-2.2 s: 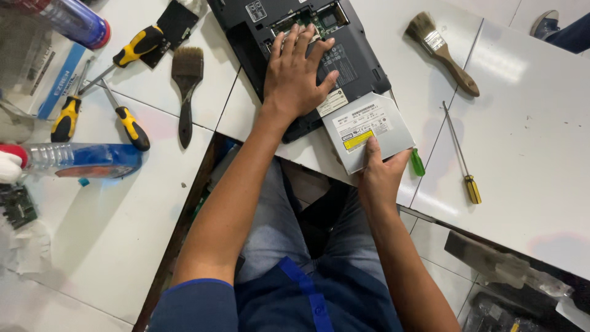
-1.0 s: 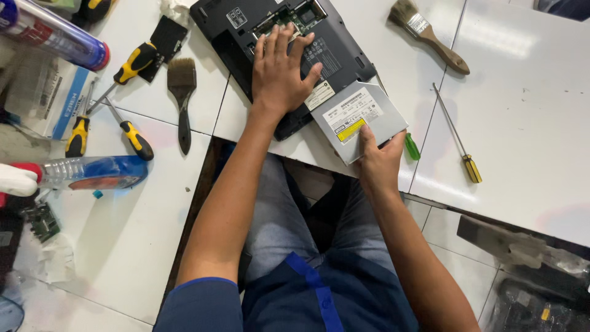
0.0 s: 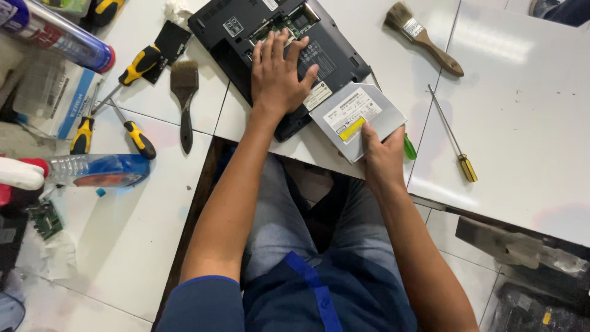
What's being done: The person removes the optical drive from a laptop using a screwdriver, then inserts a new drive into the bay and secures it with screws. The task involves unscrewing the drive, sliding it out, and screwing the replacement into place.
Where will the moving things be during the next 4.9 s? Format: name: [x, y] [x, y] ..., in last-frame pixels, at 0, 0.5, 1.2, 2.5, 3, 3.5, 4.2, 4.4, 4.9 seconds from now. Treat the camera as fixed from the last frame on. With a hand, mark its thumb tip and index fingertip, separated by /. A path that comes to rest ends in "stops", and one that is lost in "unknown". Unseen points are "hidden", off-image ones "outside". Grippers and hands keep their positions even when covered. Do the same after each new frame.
silver optical drive: [358, 121] [362, 126] [355, 122] [349, 117] [349, 115] stops
right hand: [366, 122]/[379, 121] [368, 130]/[385, 119] [346, 138]/[339, 141] [344, 173]/[339, 139] [336, 161]/[344, 111] [333, 161]/[340, 112] [326, 158]/[341, 111] [325, 155]/[339, 109] [328, 153]/[352, 95]

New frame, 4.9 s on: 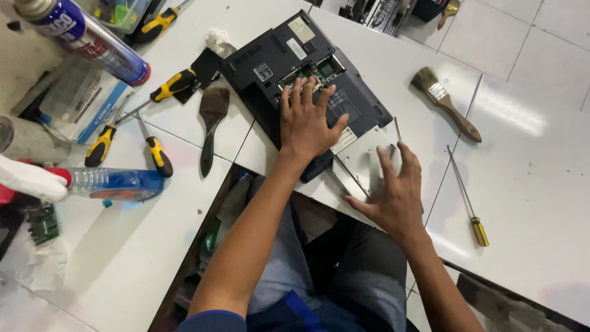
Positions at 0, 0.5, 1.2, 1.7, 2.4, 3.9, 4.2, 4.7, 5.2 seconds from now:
silver optical drive: [371, 161] [370, 163] [369, 157] [371, 162] [372, 160] [375, 170] [376, 168] [397, 169] [361, 171]
left hand: [349, 117]/[331, 87] [353, 116]/[331, 82] [350, 111]/[324, 76] [349, 111]/[324, 78] [347, 111]/[322, 80] [345, 110]/[321, 79] [343, 109]/[321, 79] [341, 108]/[321, 78] [334, 104]/[314, 69]
right hand: [345, 198]/[377, 147] [350, 201]/[375, 153] [346, 200]/[371, 153] [357, 207]/[376, 158] [354, 205]/[379, 153] [384, 184]/[376, 189] [384, 182]/[376, 184] [396, 196]/[394, 189] [376, 190]/[364, 180]

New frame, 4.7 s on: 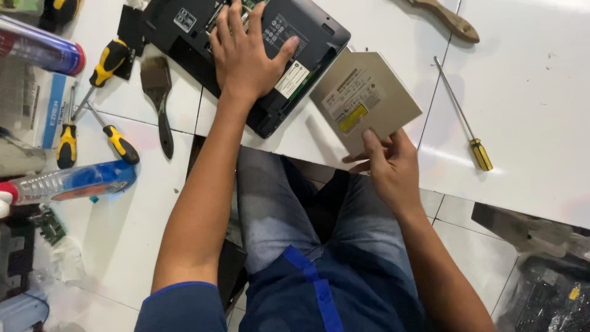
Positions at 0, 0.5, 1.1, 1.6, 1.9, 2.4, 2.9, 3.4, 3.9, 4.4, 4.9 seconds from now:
silver optical drive: [365, 100] [324, 112] [321, 102] [317, 103] [334, 108] [356, 72] [333, 114] [339, 134] [332, 105] [324, 100] [329, 94]
left hand: [294, 39]/[262, 5] [286, 35]/outside [287, 35]/outside [287, 36]/outside [287, 36]/[250, 1] [288, 35]/outside [287, 33]/outside [287, 33]/outside [288, 33]/outside [287, 31]/outside [305, 68]/outside
right hand: [366, 133]/[368, 124] [347, 130]/[327, 122] [346, 121]/[323, 112] [350, 121]/[318, 102] [338, 117]/[352, 113] [383, 87]/[406, 63] [358, 138]/[349, 119] [341, 151]/[352, 133] [339, 119]/[353, 102] [334, 109]/[345, 107] [328, 106]/[347, 89]

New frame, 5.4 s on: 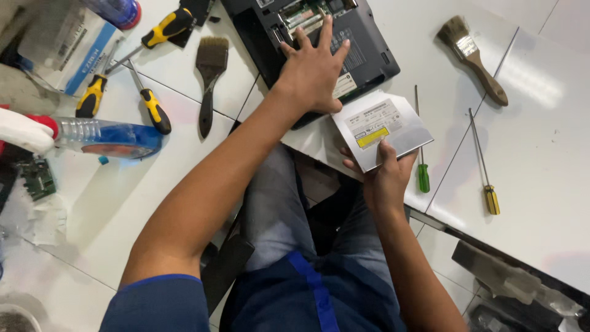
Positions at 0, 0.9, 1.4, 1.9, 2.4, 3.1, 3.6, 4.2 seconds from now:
silver optical drive: [381, 130] [383, 120] [373, 119] [376, 118] [370, 121] [372, 118] [369, 117] [379, 117]
left hand: [339, 108]/[349, 37] [326, 114]/[344, 36] [317, 116]/[340, 47] [315, 111]/[341, 52] [342, 40]/[328, 20] [351, 43]/[329, 16] [353, 49]/[326, 21] [359, 94]/[335, 12]
right hand: [381, 141]/[397, 131] [385, 129]/[396, 124] [375, 130]/[385, 124] [374, 130]/[385, 125] [375, 132]/[380, 127] [372, 127]/[379, 128] [376, 129]/[387, 125] [381, 129]/[390, 127]

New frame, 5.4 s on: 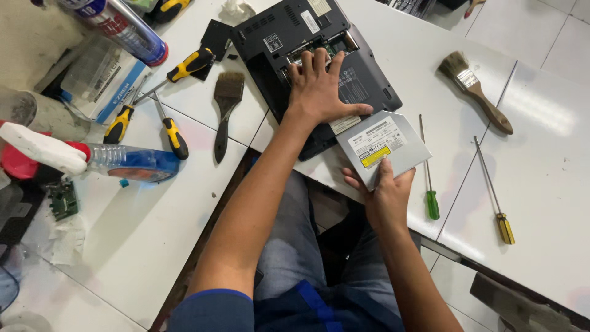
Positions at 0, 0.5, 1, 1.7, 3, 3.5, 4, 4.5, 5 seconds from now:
silver optical drive: [383, 148] [384, 143] [382, 148] [373, 166] [364, 152] [369, 148] [362, 149] [364, 137] [370, 133]
black laptop: [315, 69] [315, 69] [315, 69] [315, 69] [315, 69] [315, 69] [315, 69] [313, 72] [315, 84]
left hand: [373, 107]/[340, 52] [359, 80]/[340, 51] [353, 79]/[339, 52] [352, 77]/[340, 53] [355, 84]/[338, 54] [357, 87]/[337, 56] [358, 88]/[337, 56] [357, 87]/[336, 56] [365, 90]/[338, 66]
right hand: [385, 159]/[391, 155] [381, 154]/[389, 155] [383, 159]/[390, 155] [383, 186]/[369, 179] [379, 164]/[355, 162] [368, 154]/[361, 146] [339, 196]/[354, 147] [341, 170]/[378, 132] [370, 155]/[388, 135]

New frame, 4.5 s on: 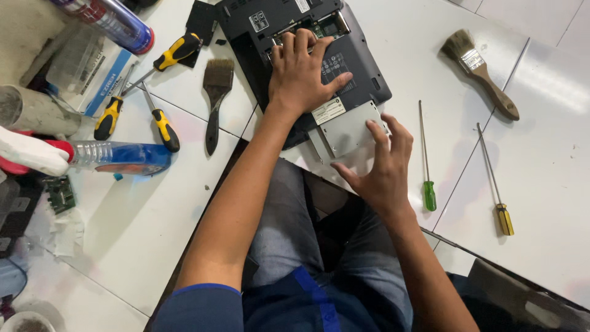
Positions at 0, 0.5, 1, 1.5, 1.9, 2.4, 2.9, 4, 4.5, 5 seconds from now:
silver optical drive: [354, 129] [361, 124] [379, 115] [407, 113] hidden hidden hidden hidden hidden hidden
black laptop: [302, 58] [304, 71] [313, 74] [329, 83] [333, 86] [332, 85] [332, 85] [351, 68] [343, 69] [337, 64]
green-handled screwdriver: [426, 158] [426, 158] [426, 158] [426, 158] [426, 158] [426, 158] [426, 158] [454, 173] [436, 161] [438, 160]
left hand: [349, 73]/[327, 40] [357, 77]/[328, 51] [368, 74]/[333, 54] [383, 76]/[348, 56] [376, 87]/[363, 54] [381, 81]/[380, 45] [349, 66]/[346, 31] [395, 129]/[389, 46] [378, 135]/[390, 62] [391, 126]/[383, 51]
right hand: [330, 163]/[368, 124] [360, 148]/[380, 126] [362, 160]/[387, 120] [408, 123]/[418, 109] [419, 120]/[426, 106] [413, 112]/[415, 103] [416, 113]/[416, 109] [445, 186]/[440, 169] [435, 175]/[430, 155] [440, 173]/[439, 154]

